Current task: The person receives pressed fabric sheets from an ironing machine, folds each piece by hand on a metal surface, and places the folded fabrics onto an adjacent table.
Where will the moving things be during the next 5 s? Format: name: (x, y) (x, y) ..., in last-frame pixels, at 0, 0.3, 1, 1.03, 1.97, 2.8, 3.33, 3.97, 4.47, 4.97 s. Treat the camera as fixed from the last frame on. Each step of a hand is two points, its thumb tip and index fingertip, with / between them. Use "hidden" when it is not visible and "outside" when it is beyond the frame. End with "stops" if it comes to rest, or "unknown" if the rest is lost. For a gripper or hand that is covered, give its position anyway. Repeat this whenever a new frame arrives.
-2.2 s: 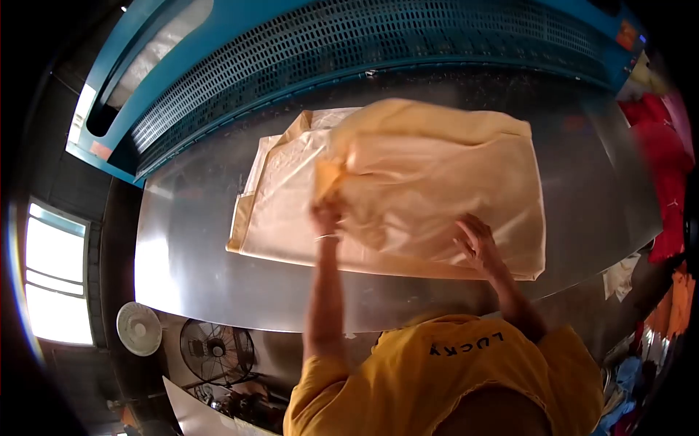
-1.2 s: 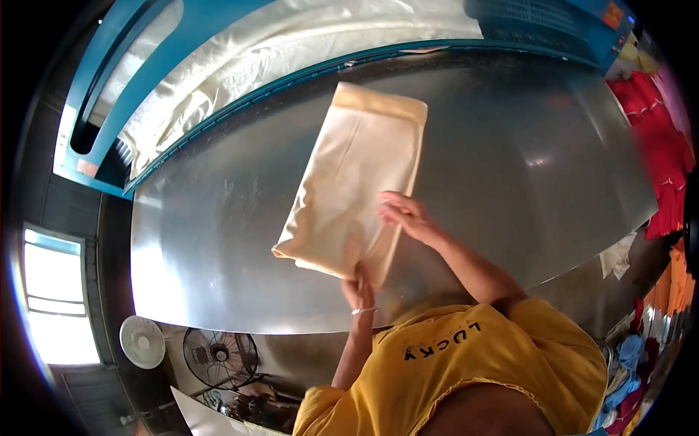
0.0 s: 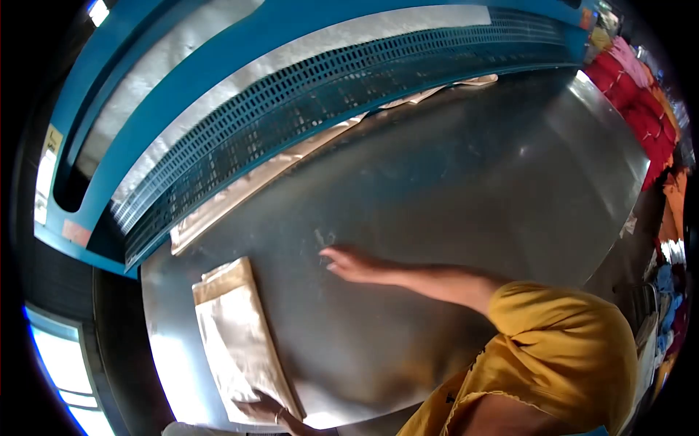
peach satin sheet: (295, 158) (295, 158) (430, 197) (435, 206) (464, 225) (458, 236) (494, 220) (429, 270) (221, 361) (244, 350)
left hand: (251, 391)/(230, 400) (321, 176)/(320, 172) (373, 324)/(373, 320) (362, 331)/(360, 326) (415, 342)/(414, 339) (320, 290)/(305, 293) (526, 282)/(509, 273) (414, 321)/(413, 315) (243, 416)/(239, 416) (304, 251)/(301, 237)
right hand: (331, 266)/(325, 253) (473, 184)/(475, 176) (510, 169)/(504, 171) (513, 171)/(507, 174) (565, 175)/(560, 179) (558, 258)/(560, 249) (538, 220)/(527, 209) (445, 215)/(441, 213) (227, 320)/(231, 313) (459, 212)/(458, 203)

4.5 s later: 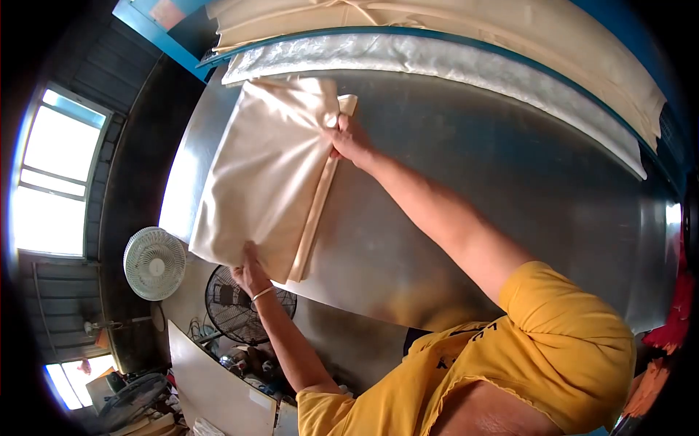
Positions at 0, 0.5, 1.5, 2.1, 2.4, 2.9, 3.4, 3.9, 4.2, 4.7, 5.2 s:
peach satin sheet: (268, 174) (300, 180) stops
white patterned sheet: (448, 63) (448, 63) (530, 164) (575, 214) (551, 205) (591, 244) (603, 251) (576, 269) (586, 374) hidden outside
left hand: (252, 244)/(247, 242) (439, 121)/(447, 108) (485, 260)/(492, 251) (611, 215)/(600, 201) (442, 192)/(414, 186) (584, 317)/(594, 289) (555, 327)/(555, 311) (540, 308)/(531, 295) (592, 373)/(594, 355) outside (571, 393)/(575, 389)
right hand: (324, 129)/(329, 127) (564, 194)/(568, 188) (632, 261)/(629, 252) (608, 280)/(616, 265) (606, 307)/(610, 301) (627, 324)/(628, 316) (633, 321)/(632, 304) (611, 309)/(606, 302) (590, 405)/(587, 402) unknown

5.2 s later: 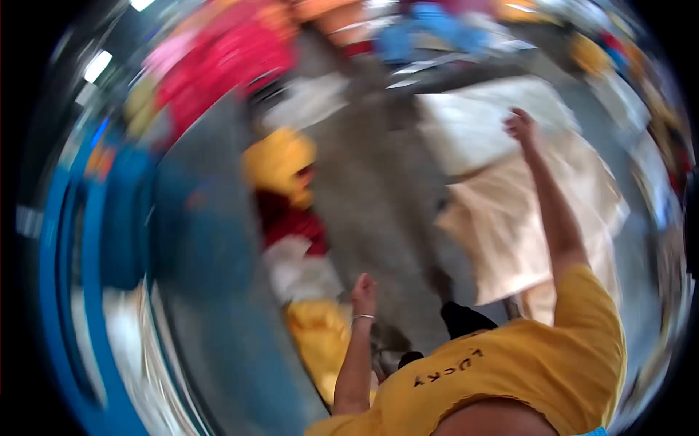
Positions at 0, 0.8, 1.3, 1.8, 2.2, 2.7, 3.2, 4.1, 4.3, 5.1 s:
large champagne satin sheet: (137, 360) (212, 426) outside (250, 416) (247, 385) (249, 430) (251, 397) outside outside (516, 241)
left hand: (374, 281)/(366, 272) outside outside (277, 435)/(273, 432) (250, 364)/(238, 358) outside outside outside outside (422, 358)/(410, 337)
right hand: (510, 120)/(506, 112) (246, 397)/(249, 394) (206, 376)/(212, 375) (212, 220)/(208, 216) (180, 259)/(174, 250) (252, 378)/(239, 377) (245, 310)/(247, 297) (235, 398)/(243, 391) (243, 413)/(244, 406) (618, 246)/(616, 229)

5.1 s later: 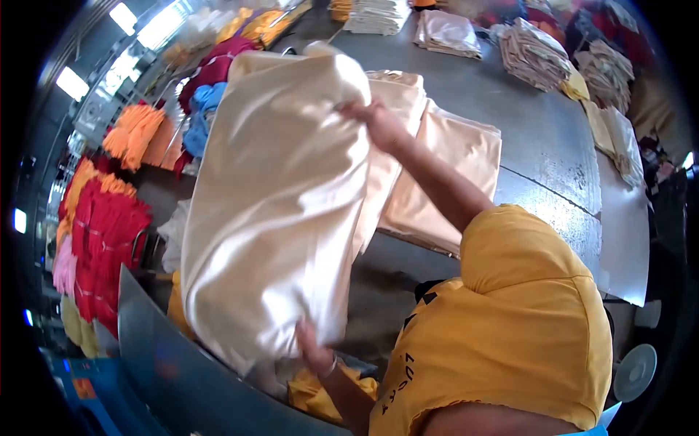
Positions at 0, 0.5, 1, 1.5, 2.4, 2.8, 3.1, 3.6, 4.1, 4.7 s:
large champagne satin sheet: (278, 202) (248, 349) stops
left hand: (317, 330)/(297, 322) (306, 303)/(293, 301) outside outside outside outside outside outside outside outside
right hand: (342, 116)/(334, 109) (367, 138)/(365, 126) outside outside (186, 415)/(182, 413) outside (285, 431)/(271, 435) outside outside (323, 435)/(322, 432)

